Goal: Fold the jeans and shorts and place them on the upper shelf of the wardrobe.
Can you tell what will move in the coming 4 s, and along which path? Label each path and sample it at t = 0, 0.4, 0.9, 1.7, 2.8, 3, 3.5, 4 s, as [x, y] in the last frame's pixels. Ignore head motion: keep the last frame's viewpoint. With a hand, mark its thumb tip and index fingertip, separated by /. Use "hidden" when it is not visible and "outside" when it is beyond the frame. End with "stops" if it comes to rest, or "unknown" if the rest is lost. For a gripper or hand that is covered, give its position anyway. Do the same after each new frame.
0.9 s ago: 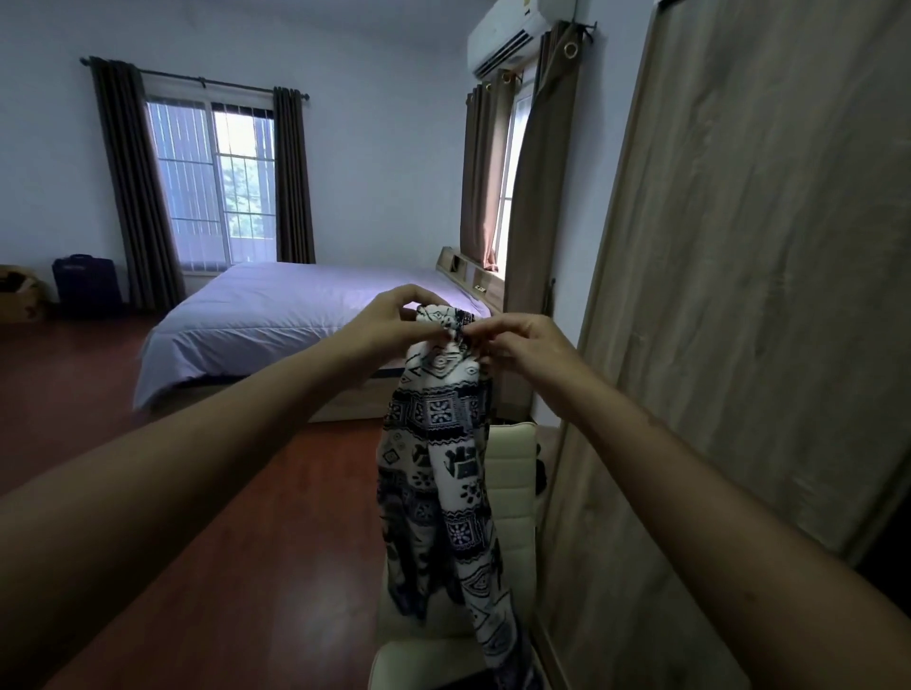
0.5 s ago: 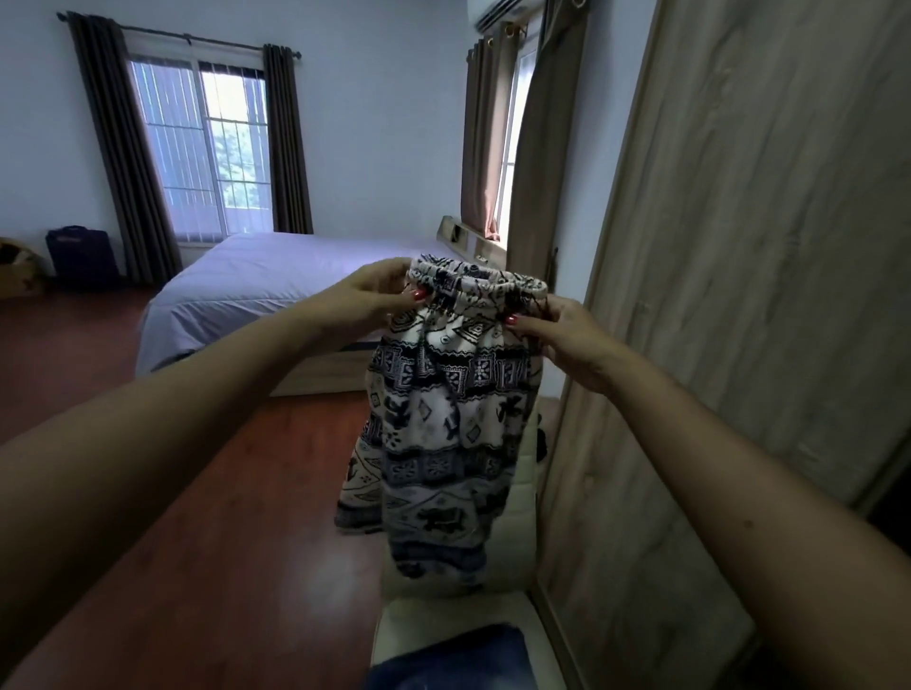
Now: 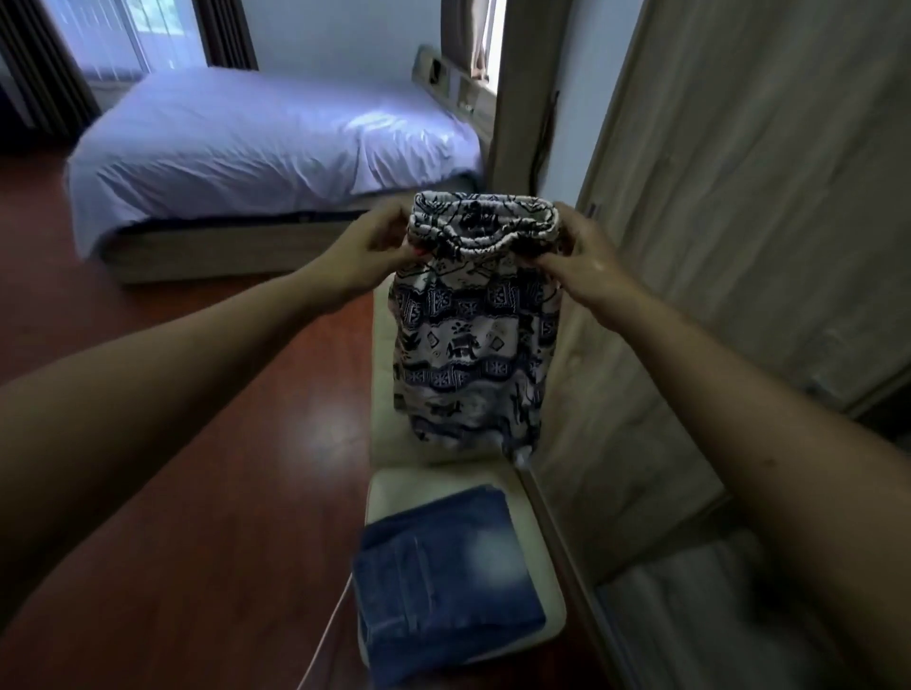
black and white patterned shorts: [470, 330] [458, 501] [452, 552] [456, 548] [454, 576] [456, 581] [456, 577] [439, 570]
left hand: [427, 269]/[428, 245] [412, 538]/[417, 517] [422, 541]/[423, 533] [420, 547]/[399, 550] [463, 656]/[469, 645] [394, 574]/[389, 583] [429, 569]/[413, 572] [407, 570]/[390, 577]
right hand: [512, 264]/[516, 221] [499, 550]/[485, 515] [480, 542]/[485, 530] [486, 557]/[509, 565] [473, 523]/[470, 502] [493, 550]/[507, 539] [488, 546]/[490, 533] [485, 539]/[491, 528]

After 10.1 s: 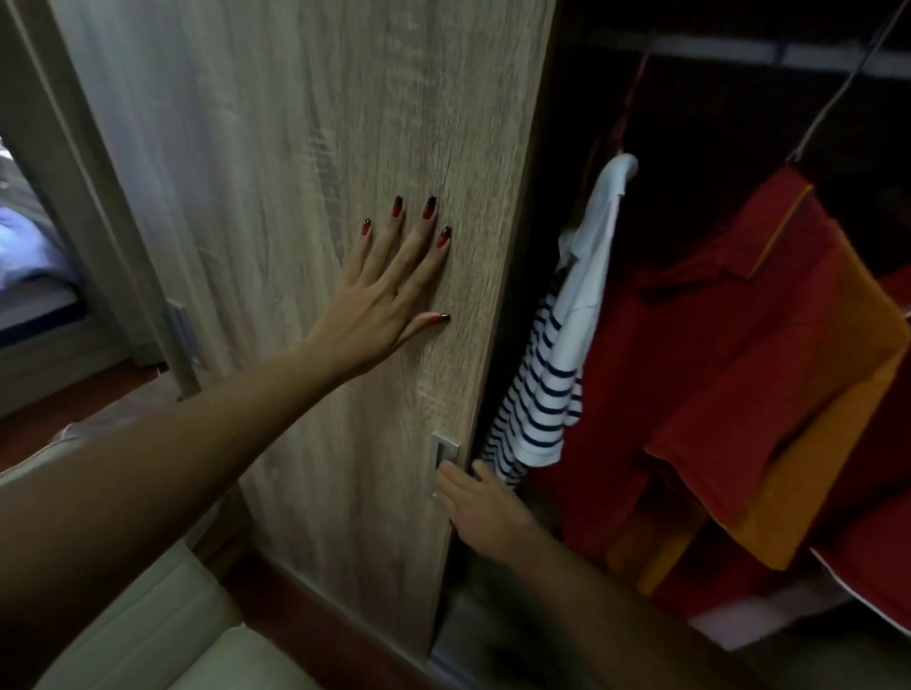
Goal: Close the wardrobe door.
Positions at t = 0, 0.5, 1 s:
wooden sliding wardrobe door: [342, 299] [595, 375] outside
left hand: [446, 310]/[439, 231] [682, 416]/[726, 338] outside
right hand: [455, 523]/[438, 491] [663, 665]/[635, 613] outside

